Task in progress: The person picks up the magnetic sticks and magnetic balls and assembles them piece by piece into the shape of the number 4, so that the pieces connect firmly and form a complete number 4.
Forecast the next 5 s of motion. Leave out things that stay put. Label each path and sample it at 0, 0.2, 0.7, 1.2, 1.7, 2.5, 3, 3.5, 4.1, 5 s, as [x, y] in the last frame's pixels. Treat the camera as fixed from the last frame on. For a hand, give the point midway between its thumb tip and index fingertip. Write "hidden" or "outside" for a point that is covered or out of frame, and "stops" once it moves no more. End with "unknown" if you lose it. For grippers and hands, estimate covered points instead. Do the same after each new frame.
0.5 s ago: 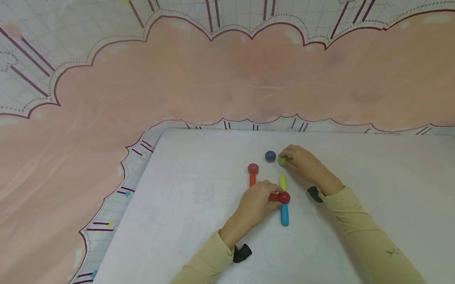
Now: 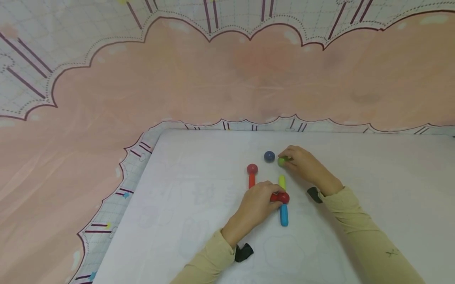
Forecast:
green magnetic ball: [282, 161] [283, 161] [283, 162] [282, 167] [282, 169] [278, 170] stops
right hand: [276, 161] [276, 161] [276, 162] [276, 165] [276, 167] [271, 168] [271, 168] [270, 162] [265, 158] [264, 157]

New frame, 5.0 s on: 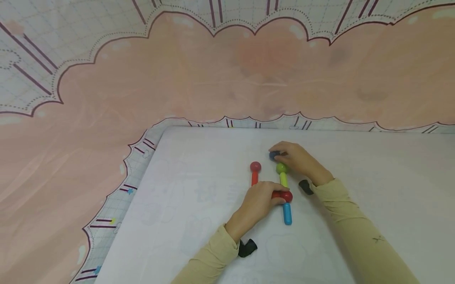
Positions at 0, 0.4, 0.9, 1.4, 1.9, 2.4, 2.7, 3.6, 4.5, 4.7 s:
dark blue magnetic ball: [274, 155] [276, 155] [279, 156] [282, 156] [287, 157] [292, 163] [295, 167] [297, 184] [295, 206] [294, 210]
right hand: [268, 155] [270, 155] [272, 156] [277, 157] [282, 158] [287, 164] [290, 169] [293, 185] [290, 207] [289, 211]

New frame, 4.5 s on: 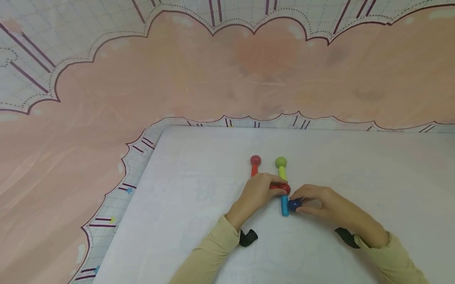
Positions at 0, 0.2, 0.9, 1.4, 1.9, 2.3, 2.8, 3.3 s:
dark blue magnetic ball: [294, 205] [293, 209] [290, 221] stops
right hand: [289, 205] [288, 210] [283, 222] [280, 224] stops

